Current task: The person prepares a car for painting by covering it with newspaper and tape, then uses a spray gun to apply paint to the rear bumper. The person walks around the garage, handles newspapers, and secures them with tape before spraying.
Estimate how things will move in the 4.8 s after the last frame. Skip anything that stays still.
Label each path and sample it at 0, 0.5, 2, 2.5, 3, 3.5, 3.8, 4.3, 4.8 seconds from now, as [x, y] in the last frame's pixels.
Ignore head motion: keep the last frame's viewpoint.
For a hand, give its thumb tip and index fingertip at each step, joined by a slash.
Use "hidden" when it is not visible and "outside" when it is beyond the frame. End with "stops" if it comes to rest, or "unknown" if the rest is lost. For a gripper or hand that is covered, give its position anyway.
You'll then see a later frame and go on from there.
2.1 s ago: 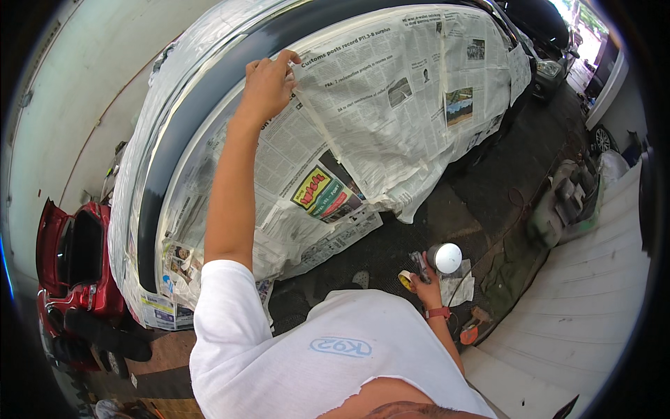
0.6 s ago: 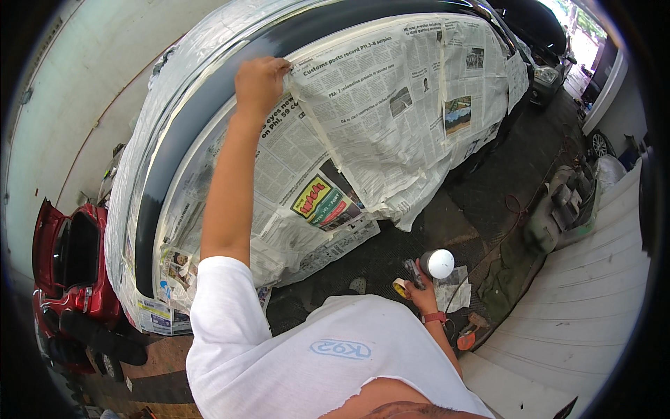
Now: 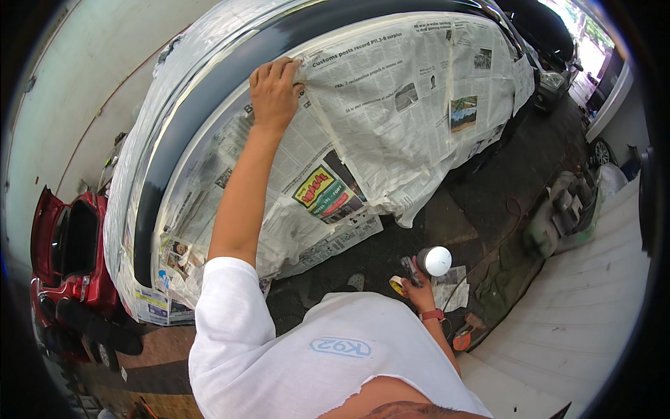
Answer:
metal spray gun with paint cup: [424, 266] [432, 252] [411, 253] [403, 254] [409, 254] [407, 260] [407, 260] [405, 260] [401, 261]
roll of masking tape: [398, 285] [404, 257] [384, 257] [387, 262] [389, 267] [386, 274] stops
small piece of masking tape: hidden hidden hidden hidden hidden [305, 116] [305, 116] [293, 109] [306, 97]
left hand: [301, 85]/[298, 61] [393, 242]/[395, 226] [389, 262]/[381, 248] [382, 264]/[380, 250] [349, 273]/[346, 262] [303, 129]/[301, 124] [307, 120]/[288, 96] [295, 105]/[293, 101] [304, 99]/[290, 85]
right hand: [403, 280]/[414, 256] [408, 268]/[426, 236] [392, 269]/[402, 242] [390, 269]/[393, 262] [391, 269]/[394, 268] [390, 275]/[392, 272] [390, 276]/[393, 270] [388, 276]/[391, 272] [386, 278]/[389, 275]

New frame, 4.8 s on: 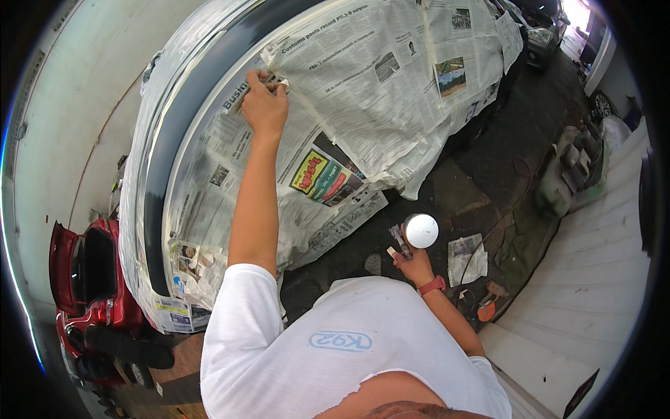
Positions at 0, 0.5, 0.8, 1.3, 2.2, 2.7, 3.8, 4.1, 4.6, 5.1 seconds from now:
metal spray gun with paint cup: [409, 235] [412, 234] [413, 233] [415, 235] [418, 245] [391, 277] [349, 286] [335, 288] [328, 310] [303, 334]
roll of masking tape: [393, 252] [394, 251] [394, 250] [397, 252] [397, 279] [183, 274] [138, 276] stops
left hand: [281, 87]/[264, 76] [283, 83]/[273, 75] [282, 82]/[269, 69] [277, 72]/[253, 40] [386, 272]/[387, 279] [181, 289]/[184, 284] [139, 276]/[130, 283] [247, 331]/[250, 319] [365, 335]/[363, 334] [355, 346]/[354, 345]
right hand: [396, 254]/[399, 250] [398, 253]/[400, 248] [400, 253]/[403, 233] [401, 253]/[402, 247] [402, 267]/[402, 242] [385, 291]/[384, 281] [335, 286]/[355, 291] [325, 293]/[331, 292] [324, 320]/[323, 315] [297, 350]/[311, 352]

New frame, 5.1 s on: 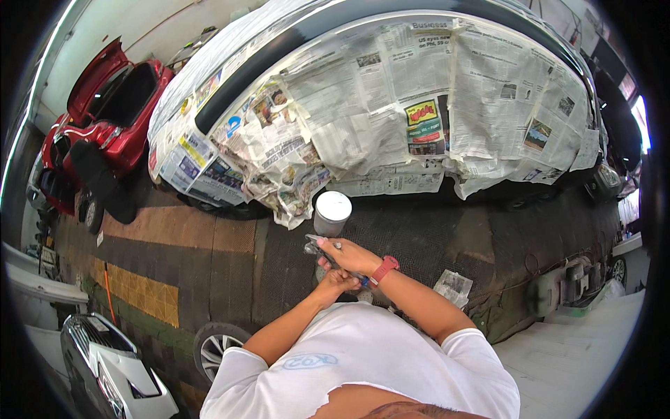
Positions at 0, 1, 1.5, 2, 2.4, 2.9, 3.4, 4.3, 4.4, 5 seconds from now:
metal spray gun with paint cup: [325, 236] [413, 240] [453, 211] [446, 109] [422, 25] outside [365, 44] [390, 66] [392, 65] [372, 63]
left hand: [355, 280]/[354, 280] [320, 141]/[322, 133] outside outside outside [414, 70]/[430, 70] [396, 104]/[405, 106] [408, 132]/[417, 132] [410, 131]/[418, 132] [397, 128]/[403, 126]
right hand: [320, 240]/[322, 256] [409, 244]/[399, 250] [451, 211]/[437, 217] [452, 100]/[441, 111] [424, 12]/[417, 32] outside/[376, 3] [346, 32]/[355, 60] [373, 55]/[375, 79] [375, 54]/[377, 78] [358, 49]/[360, 75]

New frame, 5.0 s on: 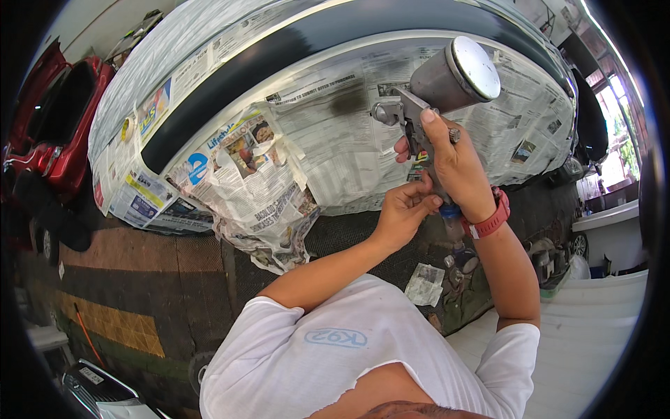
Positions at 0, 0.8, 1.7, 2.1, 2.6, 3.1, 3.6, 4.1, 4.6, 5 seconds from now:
metal spray gun with paint cup: [420, 112] [455, 101] [405, 35] [473, 31] [523, 21] [445, 142] [423, 156] [424, 155] [482, 147] [464, 148]
left hand: [435, 198]/[439, 191] [462, 192]/[463, 185] [449, 145]/[454, 147] [498, 136]/[499, 140] [536, 122]/[536, 132] [438, 221]/[437, 223] [420, 230]/[414, 233] [422, 230]/[417, 232] [462, 218]/[464, 217] [451, 222]/[450, 222]
right hand: [428, 108]/[407, 133] [462, 94]/[441, 120] [405, 7]/[388, 45] [478, 6]/[452, 35] outside/[500, 20] [452, 143]/[425, 154] [434, 161]/[409, 171] [438, 159]/[413, 169] [496, 148]/[467, 156] [479, 149]/[450, 160]

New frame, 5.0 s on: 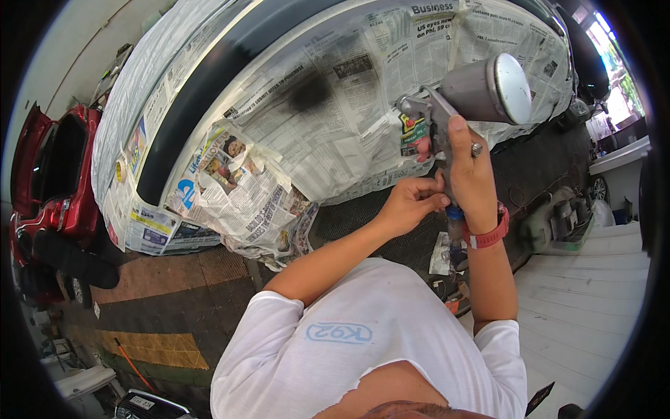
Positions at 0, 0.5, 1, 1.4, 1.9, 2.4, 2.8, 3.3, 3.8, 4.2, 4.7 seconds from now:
metal spray gun with paint cup: [443, 115] [413, 134] [462, 131] [432, 137] [428, 134] [400, 142] [435, 132] [459, 124] [453, 124] [425, 132] [460, 107]
left hand: [446, 199]/[447, 199] [429, 215]/[423, 215] [451, 211]/[453, 208] [431, 215]/[433, 207] [426, 217]/[429, 213] [419, 221]/[411, 222] [433, 216]/[436, 212] [429, 226]/[433, 215] [423, 232]/[427, 223] stops
right hand: [455, 116]/[427, 133] [426, 135]/[401, 148] [468, 137]/[443, 145] [449, 139]/[419, 148] [437, 143]/[413, 158] [412, 147]/[392, 166] [445, 138]/[420, 151] [471, 128]/[438, 135] [466, 123]/[431, 134] [444, 127]/[407, 145] [479, 103]/[439, 116]

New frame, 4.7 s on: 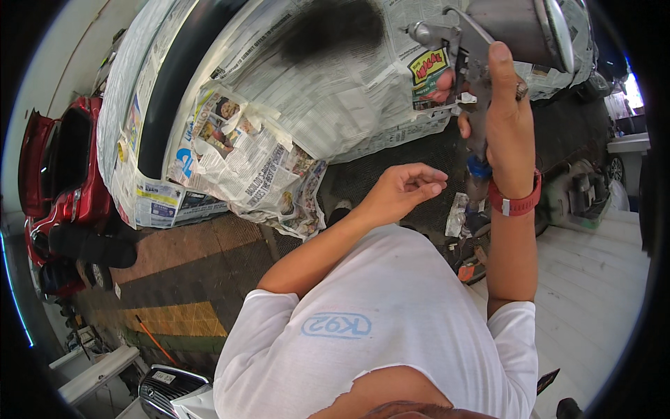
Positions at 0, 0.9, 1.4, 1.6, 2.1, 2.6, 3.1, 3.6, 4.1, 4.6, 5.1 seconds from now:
metal spray gun with paint cup: [477, 47] [519, 60] outside outside outside hidden hidden hidden hidden hidden hidden
left hand: [439, 189]/[443, 180] [489, 159]/[491, 152] [513, 89]/[512, 94] [492, 78]/[492, 92] [453, 57]/[466, 62] [432, 125]/[445, 114] [391, 156]/[400, 145] [379, 154]/[387, 143] [381, 156]/[391, 145] stops
right hand: [501, 41]/[452, 59] [537, 46]/[494, 55] unknown

